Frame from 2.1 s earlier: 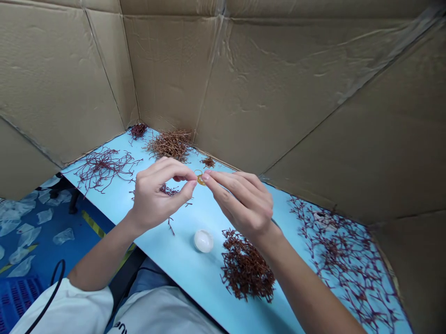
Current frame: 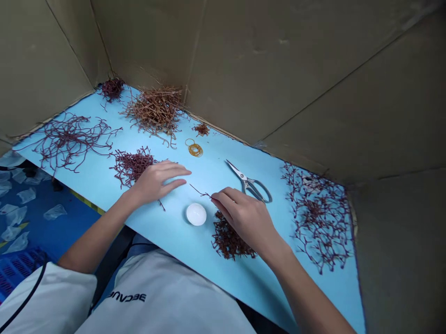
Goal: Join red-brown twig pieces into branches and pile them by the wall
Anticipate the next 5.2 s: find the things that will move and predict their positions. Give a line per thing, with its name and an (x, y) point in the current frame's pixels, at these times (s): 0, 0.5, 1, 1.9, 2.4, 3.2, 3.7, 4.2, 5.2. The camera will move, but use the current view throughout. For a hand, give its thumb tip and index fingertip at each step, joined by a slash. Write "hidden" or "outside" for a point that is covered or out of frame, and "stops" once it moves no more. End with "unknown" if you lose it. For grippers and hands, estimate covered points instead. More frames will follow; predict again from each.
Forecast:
thin forked red-brown twig: (201, 193) (198, 214) (195, 212) (194, 210) (192, 209) (190, 207) (193, 208) (188, 208) (187, 206)
left hand: (183, 179)/(190, 175) (189, 205)/(192, 208) (187, 206)/(189, 209) (187, 203)/(190, 207) (182, 198)/(186, 202) (181, 199)/(186, 203) (182, 200)/(187, 203) (183, 200)/(188, 204) (175, 196)/(177, 197)
right hand: (216, 198)/(215, 199) (214, 220)/(210, 218) (212, 216)/(206, 219) (209, 214)/(208, 217) (207, 214)/(203, 215) (205, 212)/(200, 214) (205, 211)/(201, 215) (197, 210)/(195, 214) (204, 211)/(201, 212)

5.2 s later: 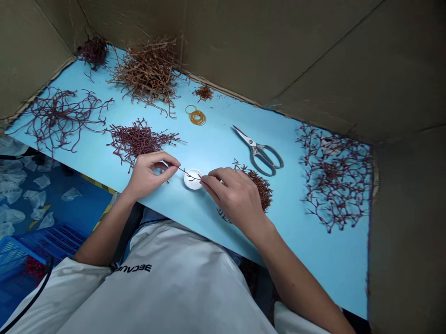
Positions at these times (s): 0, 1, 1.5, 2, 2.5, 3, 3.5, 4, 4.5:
thin forked red-brown twig: (190, 175) (185, 173) (196, 177) (196, 176) (193, 178) (191, 177) (232, 157) (339, 130) outside
small round white dish: (193, 179) (193, 179) (193, 179) (193, 179) (193, 179) (193, 179) (193, 179) (202, 188) (219, 200)
left hand: (176, 167)/(179, 167) (171, 164)/(175, 164) (178, 171)/(185, 173) (181, 173)/(189, 177) (179, 174)/(187, 178) (178, 174)/(186, 177) (192, 161)/(196, 156) (196, 193)/(212, 162) (216, 186)/(233, 172)
right hand: (209, 179)/(206, 181) (196, 177)/(198, 178) (211, 181)/(210, 182) (210, 182)/(204, 184) (206, 182)/(202, 186) (205, 181)/(201, 187) (252, 171)/(246, 172) (340, 156)/(330, 160) outside

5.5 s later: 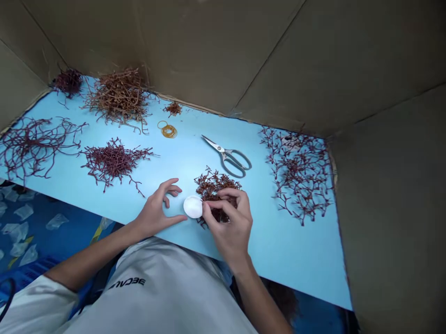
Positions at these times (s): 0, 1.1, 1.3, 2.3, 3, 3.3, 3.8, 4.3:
thin forked red-brown twig: (203, 198) (191, 195) (189, 195) (188, 196) (197, 200) (240, 177) (254, 161) (299, 105)
left hand: (185, 215)/(177, 180) (182, 209)/(181, 188) (181, 209)/(181, 189) (180, 209)/(181, 188) (180, 208)/(180, 190) (187, 183)/(193, 179) (193, 178)/(194, 181) (248, 151)/(241, 154)
right hand: (207, 200)/(207, 203) (193, 203)/(192, 208) (192, 203)/(191, 207) (191, 204)/(189, 210) (201, 204)/(200, 208) (235, 189)/(235, 195) (252, 178)/(251, 184) (304, 138)/(291, 152)

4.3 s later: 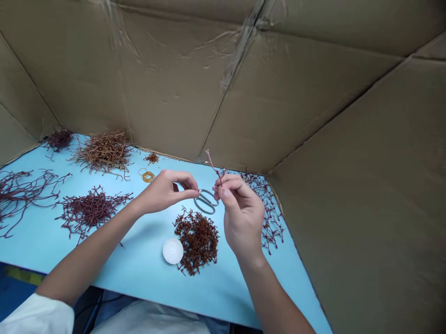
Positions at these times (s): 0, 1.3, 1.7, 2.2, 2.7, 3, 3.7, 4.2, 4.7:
thin forked red-brown twig: (215, 169) (226, 161) (227, 160) (223, 162) (221, 162) (219, 162) (223, 161) (218, 170) (219, 176)
tiny red-brown twig sprig: (200, 192) (221, 176) (221, 177) (221, 177) (221, 177) (222, 177) (224, 171) (231, 175) (235, 182)
left hand: (200, 193)/(197, 195) (225, 174)/(219, 173) (223, 175)/(220, 174) (220, 177)/(221, 174) (220, 178)/(223, 174) (220, 179)/(224, 175) (211, 171)/(206, 167) (203, 162)/(201, 163) (207, 171)/(203, 171)
right hand: (220, 186)/(218, 193) (231, 175)/(229, 183) (232, 175)/(230, 183) (230, 177)/(228, 183) (228, 178)/(226, 182) (227, 180)/(225, 183) (226, 174)/(226, 179) (230, 177)/(230, 182) (217, 184)/(218, 189)

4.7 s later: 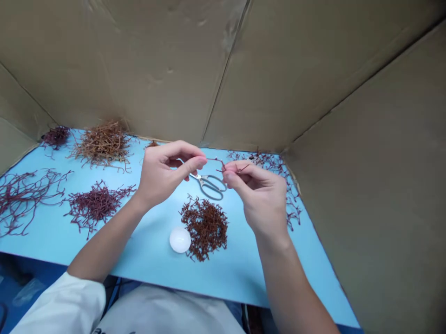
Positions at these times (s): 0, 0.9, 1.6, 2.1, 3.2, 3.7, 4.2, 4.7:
thin forked red-brown twig: (222, 164) (216, 174) (256, 141) (239, 142) (232, 145) (234, 143) (258, 165) (229, 195)
tiny red-brown twig sprig: (242, 169) (236, 183) (296, 152) (273, 156) (257, 164) (279, 168) (307, 173) (271, 197)
tiny red-brown twig sprig: hidden hidden (224, 154) (227, 154) (230, 157) (232, 151) (266, 166) (234, 192)
left hand: (206, 160)/(202, 159) (177, 208)/(178, 211) (227, 156)/(225, 147) (231, 147)/(228, 147) (232, 161)/(226, 155) (229, 157)/(225, 145) (185, 199)/(192, 196) unknown
right hand: (221, 173)/(222, 179) (222, 183)/(228, 197) (260, 152)/(259, 168) (244, 152)/(244, 167) (234, 160)/(233, 168) (241, 143)/(236, 151) (267, 163)/(263, 171) (235, 188)/(241, 195)

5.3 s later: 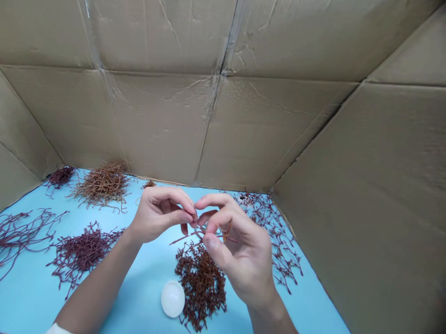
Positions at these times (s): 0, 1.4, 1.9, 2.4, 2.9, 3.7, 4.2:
thin forked red-brown twig: (197, 233) (196, 222) (196, 208) (199, 220) (201, 222) (225, 227) (254, 225)
tiny red-brown twig sprig: (201, 231) (202, 221) (205, 218) hidden hidden hidden hidden
tiny red-brown twig sprig: (195, 219) (197, 215) (196, 203) (203, 220) (207, 223) (226, 226) (259, 228)
left hand: (195, 216)/(193, 213) (181, 207)/(190, 192) (183, 196)/(181, 203) (191, 214)/(191, 217) (198, 216)/(199, 216) (183, 242)/(185, 242) (178, 210)/(178, 210)
right hand: (201, 228)/(206, 238) (200, 218)/(201, 224) (208, 216)/(204, 215) (213, 222)/(206, 219) (206, 219)/(204, 224) (234, 219)/(233, 226) (262, 220)/(265, 228)

